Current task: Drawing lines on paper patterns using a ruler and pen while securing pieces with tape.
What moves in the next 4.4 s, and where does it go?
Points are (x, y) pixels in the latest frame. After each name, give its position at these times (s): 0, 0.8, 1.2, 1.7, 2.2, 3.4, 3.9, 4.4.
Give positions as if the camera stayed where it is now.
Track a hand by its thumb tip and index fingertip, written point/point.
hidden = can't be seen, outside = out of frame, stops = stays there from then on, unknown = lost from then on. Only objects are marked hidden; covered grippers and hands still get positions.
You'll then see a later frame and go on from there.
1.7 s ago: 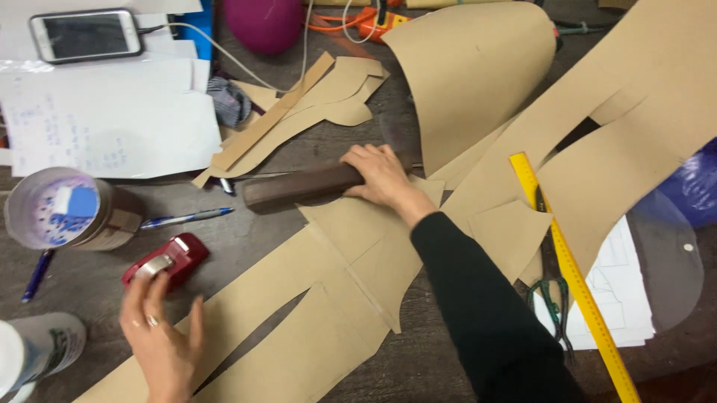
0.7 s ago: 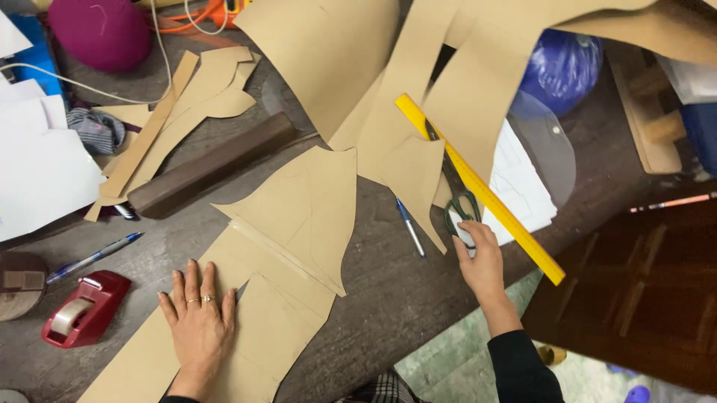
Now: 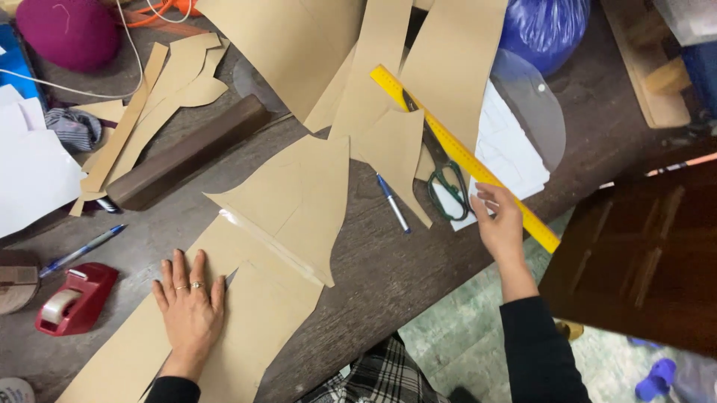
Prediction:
large slit brown paper pattern: (431, 56) (435, 17) (392, 36) (390, 46) stops
blue and silver pen: (392, 201) (392, 201) (392, 201) (392, 201) (361, 228) (387, 184) (528, 102) (576, 86)
clear plastic folder: (530, 110) (530, 110) (530, 110) (530, 110) (530, 110) (530, 110) (533, 90) (540, 101)
left hand: (222, 281)/(199, 254) (238, 280)/(207, 259) stops
right hand: (475, 197)/(477, 186) (483, 28)/(483, 30) (441, 17)/(441, 22) (469, 41)/(468, 35) (360, 241)/(360, 218) (383, 184)/(373, 152) (508, 111)/(519, 107) (554, 89)/(559, 90)

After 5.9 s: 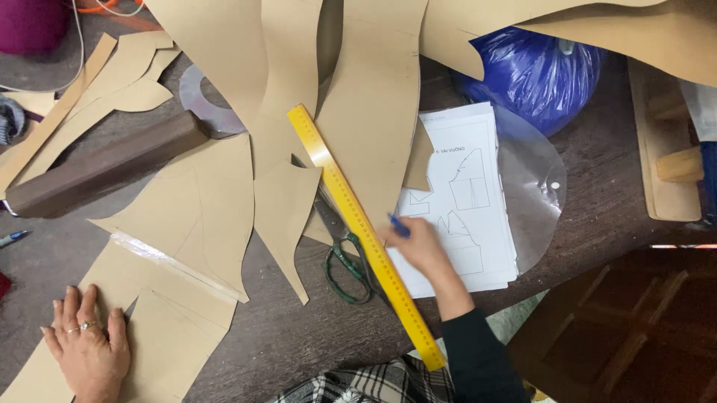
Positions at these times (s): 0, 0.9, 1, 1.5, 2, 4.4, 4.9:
blue and silver pen: (400, 227) (435, 122) (433, 123) (448, 122) (369, 219) (378, 241) (364, 239)
right hand: (379, 232)/(383, 230) (413, 128)/(413, 126) (413, 131)/(413, 131) (433, 115)/(432, 129) (362, 198)/(348, 185) (361, 228)/(365, 215) (345, 227)/(349, 213)

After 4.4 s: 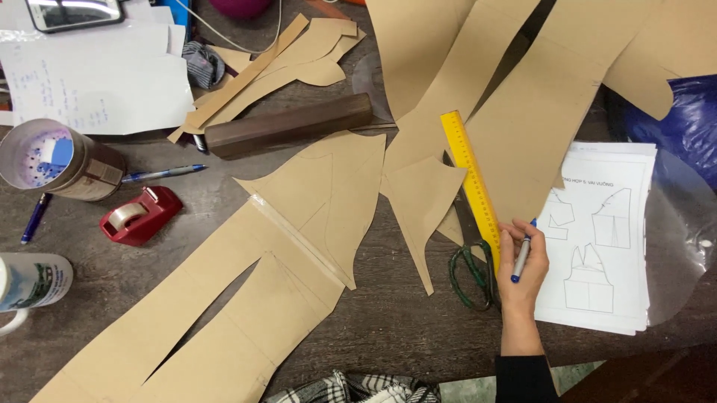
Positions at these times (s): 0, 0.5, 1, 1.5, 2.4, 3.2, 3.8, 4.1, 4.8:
blue and silver pen: (523, 251) (508, 245) (503, 242) (505, 246) (597, 238) (647, 248) (655, 285) (667, 290) (369, 258)
yellow ruler: (491, 241) (492, 242) (493, 245) (494, 247) (492, 256) stops
stack of white diagram sheets: (592, 237) (592, 237) (592, 237) (592, 237) (592, 237) (583, 241) (597, 258) (586, 256) (586, 256)
right hand: (505, 234)/(513, 222) (490, 229)/(497, 217) (485, 226)/(492, 214) (488, 230)/(493, 218) (584, 224)/(595, 213) (621, 231)/(652, 244) (644, 258)/(667, 280) (677, 278)/(670, 275) (355, 248)/(348, 229)

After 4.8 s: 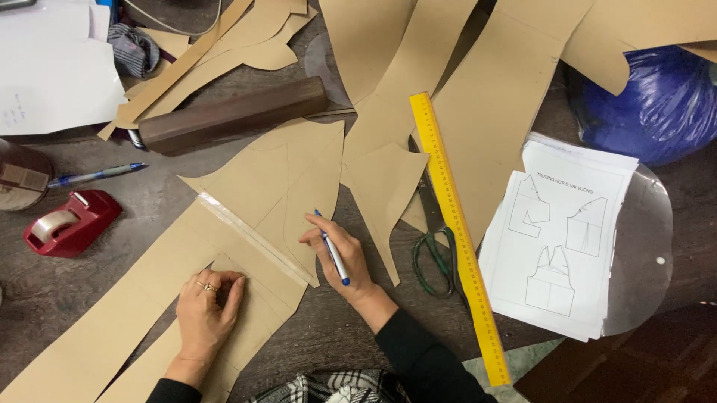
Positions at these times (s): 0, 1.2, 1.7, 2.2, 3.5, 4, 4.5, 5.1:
blue and silver pen: (332, 249) (462, 191) (487, 195) (338, 177) (325, 215) stops
yellow ruler: (459, 240) (456, 221) (471, 219) (312, 172) (233, 317) (266, 324) (268, 319) (274, 312)
left hand: (242, 280)/(237, 282) (244, 276)/(238, 279) (245, 279)/(242, 277) (315, 248)/(307, 214) (234, 314)/(221, 305) (262, 316)/(252, 300) (267, 309)/(261, 295) (273, 305)/(266, 290)
right hand: (314, 239)/(308, 219) (438, 189)/(449, 179) (470, 187)/(473, 184) (308, 160)/(314, 161) (309, 227)/(303, 208) stops

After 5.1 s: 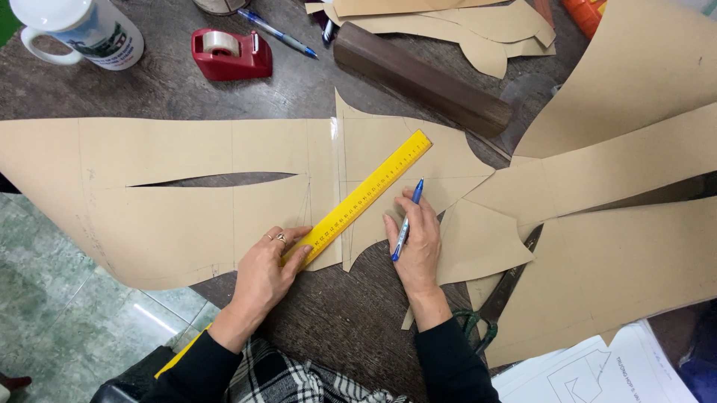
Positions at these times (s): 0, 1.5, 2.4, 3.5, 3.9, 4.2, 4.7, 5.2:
blue and silver pen: (408, 221) (441, 193) (438, 194) (438, 194) (439, 194) (440, 193) (444, 190) (446, 187)
right hand: (385, 216)/(396, 200) (418, 181)/(416, 176) (418, 188)/(416, 184) (416, 187)/(415, 183) (418, 186)/(416, 183) (420, 186)/(418, 181) (423, 181)/(423, 177) (426, 178)/(424, 176)

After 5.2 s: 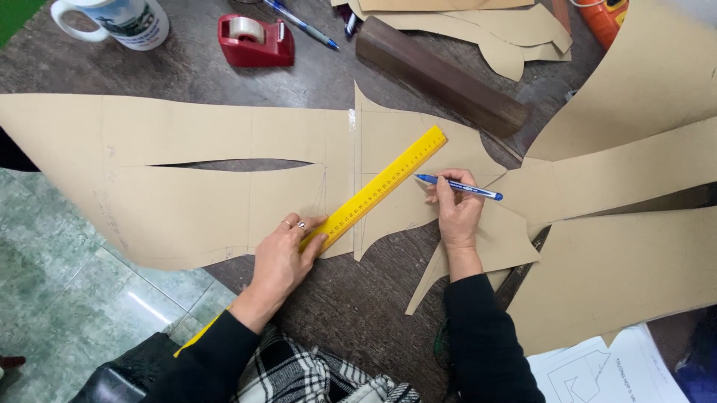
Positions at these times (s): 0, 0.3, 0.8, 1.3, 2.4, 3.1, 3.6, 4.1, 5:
taped brown paper pattern: (296, 179) (296, 179) (296, 179) (296, 179) (296, 179) (296, 179) (296, 179) (306, 190) (257, 208)
blue and silver pen: (459, 186) (458, 185) (456, 186) (446, 191) (438, 194) (437, 195) (442, 193) (412, 206) (469, 264)
yellow ruler: (313, 240) (312, 241) (312, 241) (312, 239) (316, 237) (313, 238) (313, 236) (295, 160) (394, 203)
left hand: (323, 239)/(327, 223) (321, 239)/(324, 224) (321, 240)/(322, 224) (323, 239)/(324, 223) (324, 237)/(327, 221) (320, 234)/(320, 218) (317, 229)/(317, 216) (288, 187)/(289, 186) (327, 246)/(350, 246)
right hand: (440, 176)/(437, 174) (441, 174)/(437, 174) (440, 175)/(437, 173) (428, 186)/(427, 180) (419, 191)/(416, 187) (420, 189)/(416, 185) (424, 189)/(421, 185) (396, 205)/(389, 186) (450, 273)/(458, 246)

